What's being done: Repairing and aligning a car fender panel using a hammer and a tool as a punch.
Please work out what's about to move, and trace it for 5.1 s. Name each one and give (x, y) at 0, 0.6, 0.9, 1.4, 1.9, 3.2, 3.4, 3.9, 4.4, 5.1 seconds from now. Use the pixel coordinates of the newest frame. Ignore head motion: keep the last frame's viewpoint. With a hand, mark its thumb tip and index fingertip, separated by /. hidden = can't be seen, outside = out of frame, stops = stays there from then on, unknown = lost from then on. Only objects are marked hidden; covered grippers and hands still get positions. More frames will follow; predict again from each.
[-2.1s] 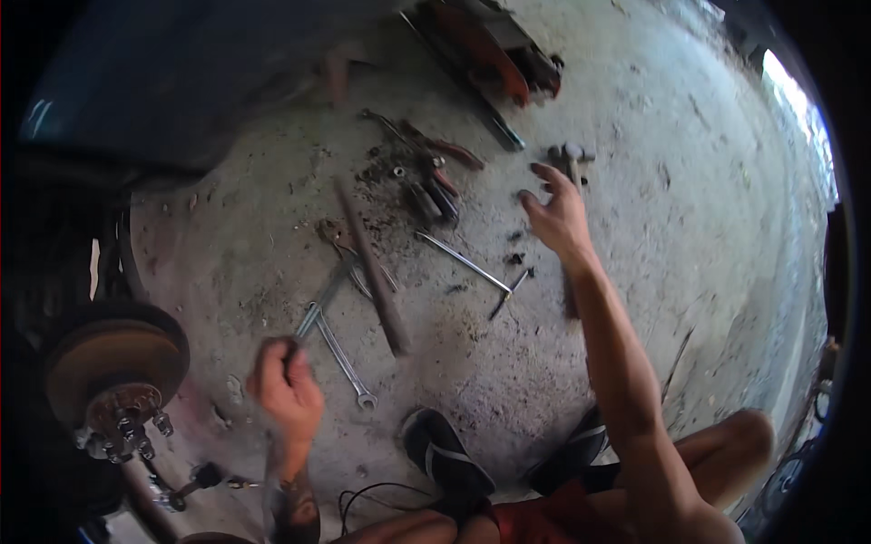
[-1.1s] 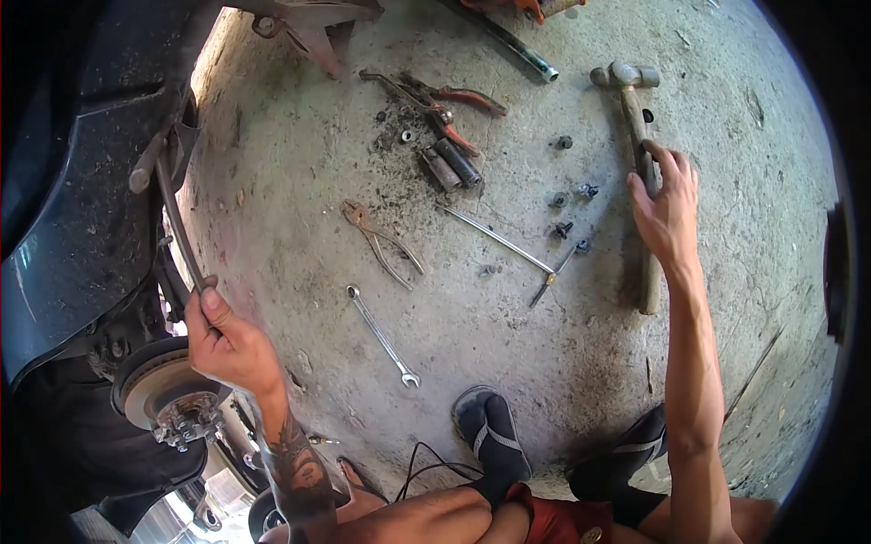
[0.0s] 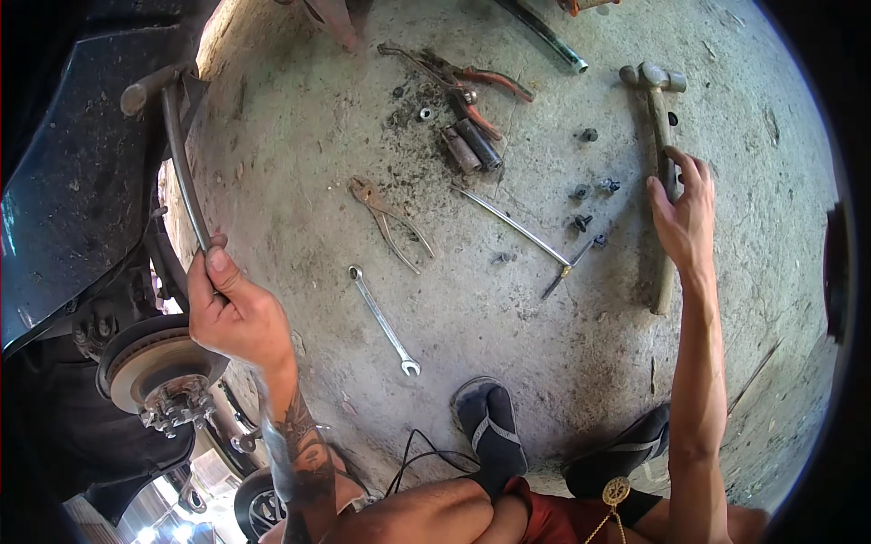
ball-peen hammer with wooden handle: (664, 144) (672, 136) (619, 234) (393, 246) outside (667, 282) (631, 290) (391, 247) (354, 184) (644, 244)
T-shaped metal punch tool: (181, 166) (210, 156) (236, 152) (248, 129) (236, 145) (204, 158) (197, 158) (226, 146) (249, 141) (202, 148)
left hand: (211, 247)/(215, 240) (216, 235)/(220, 231) (239, 232)/(245, 229) (250, 220)/(254, 217) (241, 224)/(246, 220) (223, 238)/(238, 242) (215, 235)/(233, 241) (242, 228)/(255, 238) (256, 215)/(265, 225) (230, 231)/(247, 245)
right hand: (660, 181)/(671, 149) (675, 167)/(684, 166) (561, 265)/(557, 266) (402, 268)/(417, 260) outside/(459, 453) (653, 318)/(602, 315) (624, 332)/(571, 310) (418, 267)/(450, 262) (413, 256)/(439, 265) (639, 260)/(597, 283)

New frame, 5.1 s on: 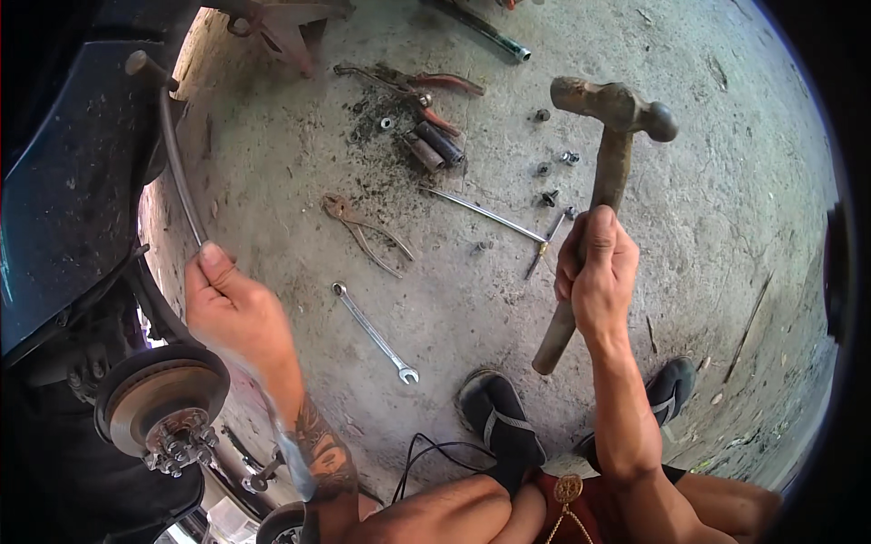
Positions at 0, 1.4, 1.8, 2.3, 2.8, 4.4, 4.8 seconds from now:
ball-peen hammer with wooden handle: (608, 190) (599, 215) (577, 210) (414, 148) (481, 175) (660, 109) (654, 101)
T-shaped metal punch tool: (176, 163) (183, 168) (186, 163) (219, 149) (209, 155) (390, 287) (224, 280)
left hand: (207, 240)/(224, 257) (204, 239)/(224, 255) (207, 236)/(226, 249) (227, 228)/(242, 241) (224, 216)/(238, 236) (367, 326)/(357, 336) (243, 343)/(244, 342)
right hand: (608, 209)/(573, 244) (597, 260)/(550, 287) (575, 269)/(528, 295) (379, 226)/(415, 234) (438, 222)/(443, 230) (658, 114)/(664, 103) (630, 94)/(635, 76)

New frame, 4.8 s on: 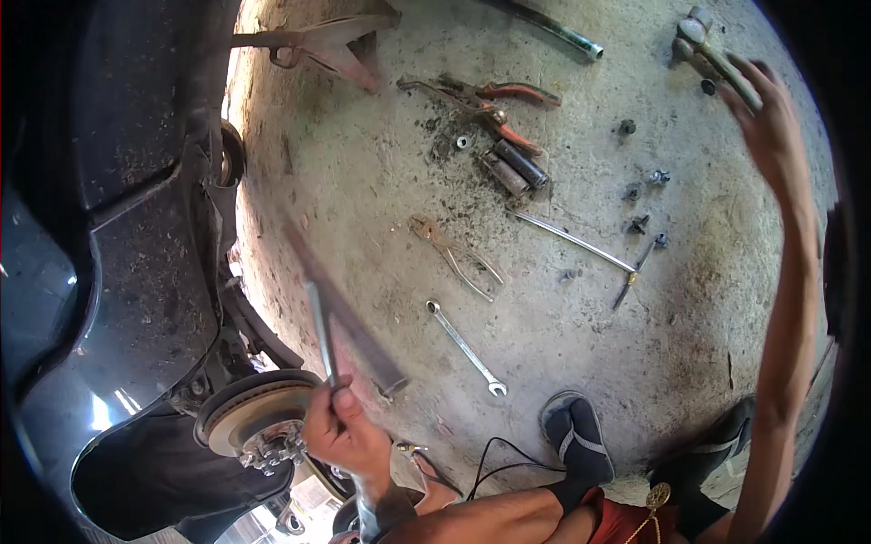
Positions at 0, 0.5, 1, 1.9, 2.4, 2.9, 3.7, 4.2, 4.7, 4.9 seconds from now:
ball-peen hammer with wooden handle: (746, 90) (768, 118) stops
T-shaped metal punch tool: (323, 333) (315, 387) (281, 395) (250, 309) (248, 311) (258, 289) (267, 357) (245, 306) (248, 307) (252, 300)
left hand: (341, 391)/(344, 381) (350, 417)/(367, 422) (327, 416)/(349, 419) (299, 345)/(332, 350) (284, 350)/(319, 360) (287, 334)/(320, 349) (300, 402)/(331, 407) (290, 349)/(323, 362) (295, 346)/(332, 361) (293, 344)/(333, 362)
right hand: (721, 88)/(722, 62) (273, 231)/(230, 192) (269, 212)/(241, 203) (265, 207)/(241, 208) (267, 206)/(243, 209) (298, 173)/(266, 173) (231, 198)/(254, 212) (235, 214)/(262, 228) (227, 214)/(256, 227) (229, 204)/(259, 220)

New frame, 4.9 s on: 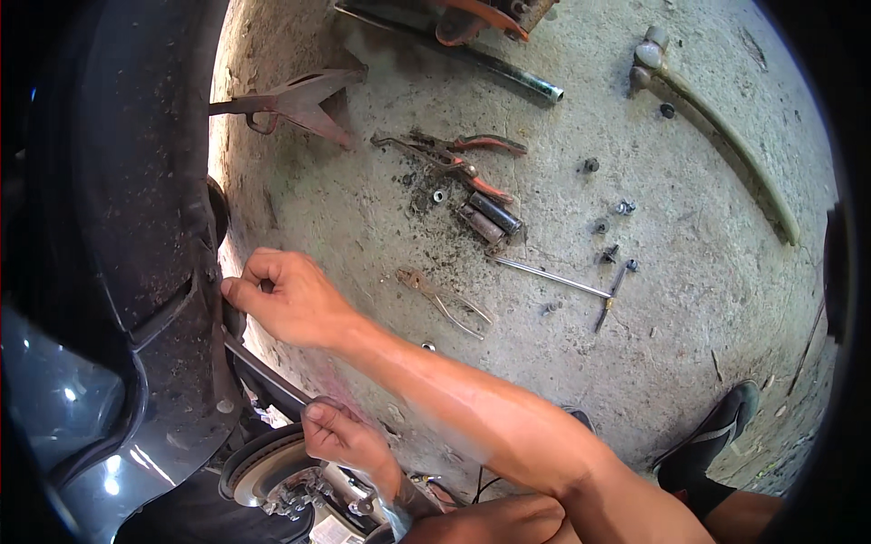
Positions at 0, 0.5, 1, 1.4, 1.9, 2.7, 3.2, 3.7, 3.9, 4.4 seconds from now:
ball-peen hammer with wooden handle: (724, 129) (724, 129) (721, 127) (646, 207) (420, 385) (624, 446) (703, 246) (595, 284) (597, 291) (605, 306)
T-shaped metal punch tool: (259, 367) (272, 352) (275, 327) (291, 320) (291, 300) (303, 325) (264, 330) (253, 322) (272, 312) (258, 312)
left hand: (305, 404)/(342, 415) (300, 391)/(330, 407) (299, 383)/(326, 396) (310, 374)/(335, 378) (309, 361)/(333, 362) (317, 394)/(332, 389) (310, 385)/(335, 396) (293, 382)/(320, 396) (309, 375)/(335, 389) (302, 375)/(330, 388)
right hand: (230, 282)/(258, 293) (244, 258)/(252, 269) (694, 139)/(712, 103) (625, 242)/(620, 235) (415, 403)/(431, 377) (587, 473)/(553, 435) (694, 247)/(683, 273) (581, 310)/(591, 326) (583, 318)/(595, 333) (590, 336)/(600, 345)

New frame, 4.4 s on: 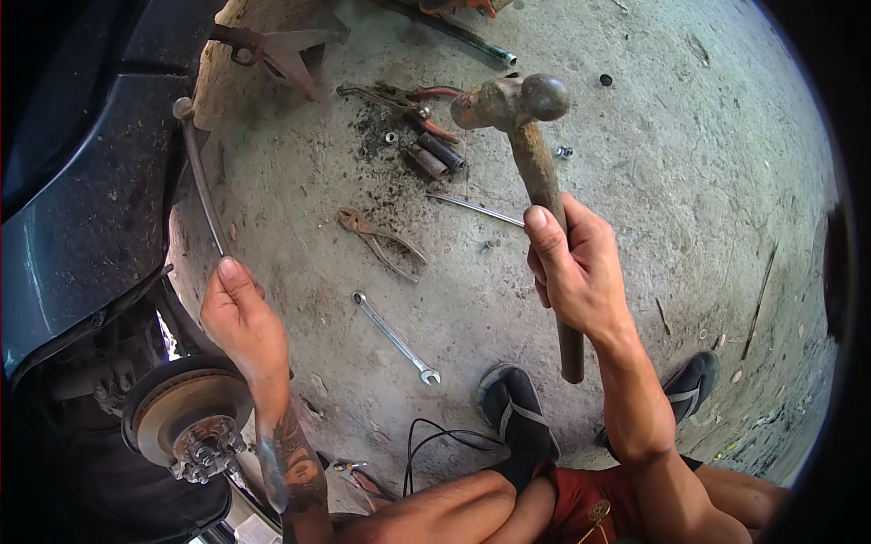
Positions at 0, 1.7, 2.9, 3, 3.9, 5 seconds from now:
ball-peen hammer with wooden handle: (543, 188) (279, 232) (443, 261) (440, 261) (218, 276) (472, 232)
T-shaped metal punch tool: (200, 184) (237, 169) (199, 181) (199, 182) (224, 180) (209, 180)
left hand: (225, 260)/(251, 291) (243, 245)/(267, 264) (221, 250)/(246, 286) (221, 252)/(248, 286) (235, 253)/(260, 273) (222, 252)/(244, 279)
right hand: (530, 214)/(541, 242) (357, 248)/(402, 236) (433, 289)/(464, 302) (431, 292)/(463, 303) (357, 242)/(384, 235) (441, 251)/(464, 257)

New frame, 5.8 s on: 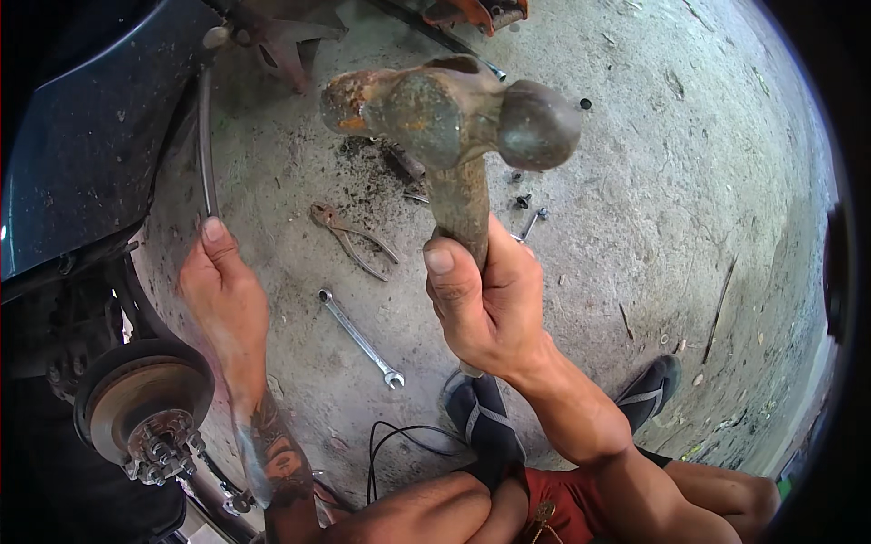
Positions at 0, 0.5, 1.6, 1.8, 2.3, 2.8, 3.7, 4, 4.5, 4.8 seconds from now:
ball-peen hammer with wooden handle: (463, 218) (466, 219) (402, 169) (463, 164) (409, 265) (388, 174) (315, 162) (307, 160) (435, 150) (621, 126)
T-shaped metal punch tool: (205, 139) (205, 139) (228, 142) (211, 144) (267, 153) (326, 250) (324, 273) (324, 273) (324, 273) (357, 267)
left hand: (212, 218)/(226, 252) (212, 214)/(226, 248) (234, 217)/(250, 246) (221, 215)/(239, 241) (272, 226)/(281, 249) (307, 286)/(303, 304) (212, 130)/(198, 96) (203, 144)/(200, 106) (298, 255)/(277, 231) (347, 294)/(333, 279)
right hand: (414, 253)/(442, 261) (422, 261)/(440, 266) (359, 206)/(389, 199) (418, 215)/(408, 217) (393, 265)/(397, 257) (378, 189)/(390, 212) (294, 176)/(313, 198) (283, 167)/(293, 181) (412, 144)/(421, 162) (604, 125)/(612, 119)

